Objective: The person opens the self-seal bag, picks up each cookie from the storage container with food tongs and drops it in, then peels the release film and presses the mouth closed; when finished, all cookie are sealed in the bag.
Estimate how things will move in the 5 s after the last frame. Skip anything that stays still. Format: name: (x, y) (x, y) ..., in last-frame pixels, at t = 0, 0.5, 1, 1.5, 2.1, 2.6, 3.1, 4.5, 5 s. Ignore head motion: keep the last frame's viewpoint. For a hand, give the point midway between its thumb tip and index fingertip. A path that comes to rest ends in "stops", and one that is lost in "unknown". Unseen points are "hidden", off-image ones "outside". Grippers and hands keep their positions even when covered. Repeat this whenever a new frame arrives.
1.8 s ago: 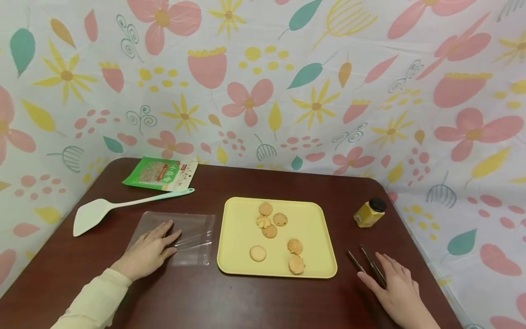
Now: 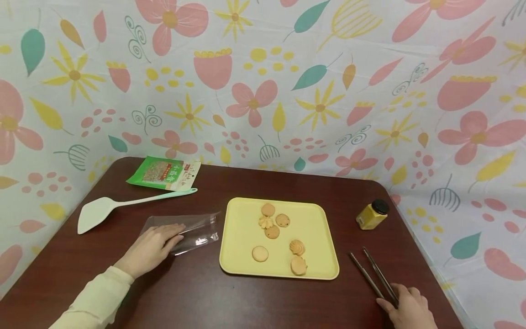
clear plastic self-seal bag: (181, 234) (179, 236) (181, 239) (178, 244) (175, 239) (177, 237) (178, 236) (172, 237) (179, 235)
metal food tongs: (376, 281) (377, 280) (378, 280) (379, 280) (380, 280) (382, 270) (357, 248) (241, 243) (243, 245)
left hand: (193, 233) (192, 235) (197, 244) (199, 247) (197, 241) (196, 237) stops
right hand: (391, 292) (391, 293) (390, 293) (390, 293) (391, 295) (394, 284) (367, 257) (261, 250) (262, 250)

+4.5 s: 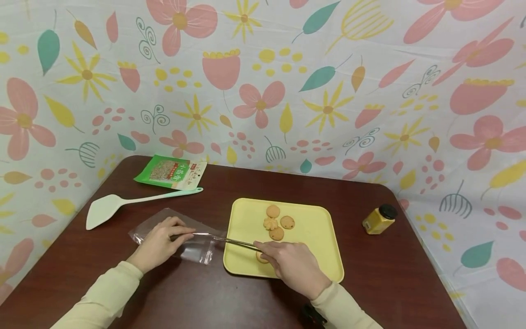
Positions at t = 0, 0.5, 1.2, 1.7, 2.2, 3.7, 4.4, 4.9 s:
clear plastic self-seal bag: (178, 236) (184, 234) stops
metal food tongs: (245, 245) (247, 248) (287, 232) (310, 231) (314, 229) (304, 229) stops
right hand: (265, 251) (266, 252) (304, 239) (325, 237) (327, 236) (318, 233) stops

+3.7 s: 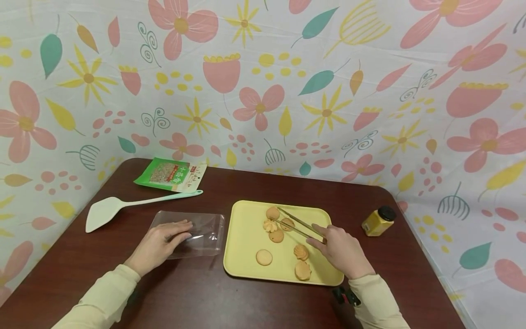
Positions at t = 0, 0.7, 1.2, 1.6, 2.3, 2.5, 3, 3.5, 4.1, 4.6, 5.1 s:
metal food tongs: (304, 230) (303, 230) (303, 231) (303, 231) (294, 227) (282, 227) (261, 236) (249, 240) (240, 242) (232, 242) (226, 241)
round golden cookie: (273, 213) (272, 213) (273, 214) (273, 214) (260, 208) (247, 211) (224, 222) (211, 232) (201, 236) (196, 238) hidden
left hand: (199, 232) (199, 232) (200, 232) (200, 232) (200, 232) (200, 232) (200, 232) (203, 234) (206, 238) stops
right hand: (317, 234) (315, 236) (316, 236) (316, 236) (309, 233) (298, 234) (278, 241) (266, 245) (254, 247) (246, 246) (240, 243)

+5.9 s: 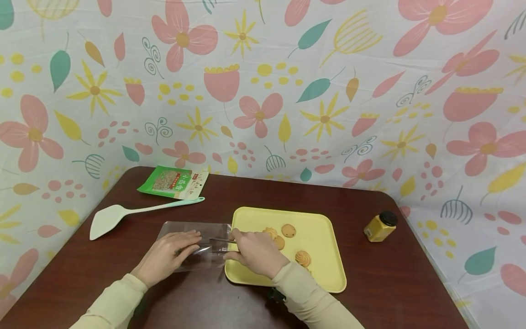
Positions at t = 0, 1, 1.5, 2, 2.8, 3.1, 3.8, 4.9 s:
metal food tongs: (218, 246) (220, 247) (228, 249) (245, 252) (275, 253) (290, 250) (302, 249) (298, 246)
right hand: (236, 249) (236, 251) (246, 253) (261, 258) (297, 261) (310, 260) (324, 258) (317, 252)

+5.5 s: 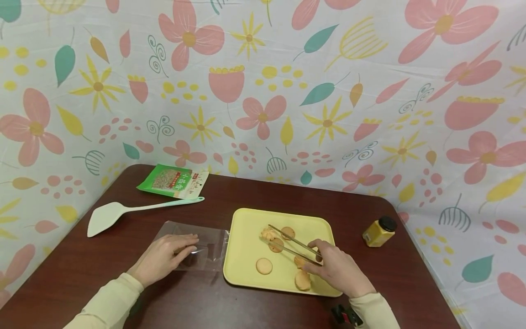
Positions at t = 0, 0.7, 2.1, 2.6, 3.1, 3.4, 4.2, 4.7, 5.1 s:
metal food tongs: (296, 247) (297, 246) (278, 248) (265, 255) (264, 255) (267, 254) (254, 256) (248, 256) (249, 257)
flower-shaped swirl butter cookie: (269, 234) (269, 234) (245, 237) (233, 247) (231, 247) (233, 247) (221, 250) (215, 250) (216, 252)
right hand: (313, 256) (315, 255) (299, 257) (287, 262) (286, 261) (289, 262) (277, 262) (270, 260) (272, 262)

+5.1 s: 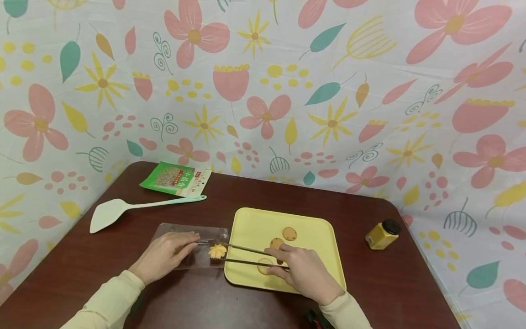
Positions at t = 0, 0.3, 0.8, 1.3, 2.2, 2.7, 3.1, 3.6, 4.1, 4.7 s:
metal food tongs: (251, 257) (248, 256) (240, 252) (235, 251) (228, 251) (224, 251) (224, 251) (239, 255) (264, 257) (303, 249)
flower-shaped swirl butter cookie: (218, 251) (216, 250) (206, 246) (203, 246) (196, 249) (193, 252) (191, 256) stops
right hand: (274, 262) (271, 262) (262, 257) (256, 255) (249, 255) (245, 255) (245, 255) (259, 260) (284, 262) (323, 259)

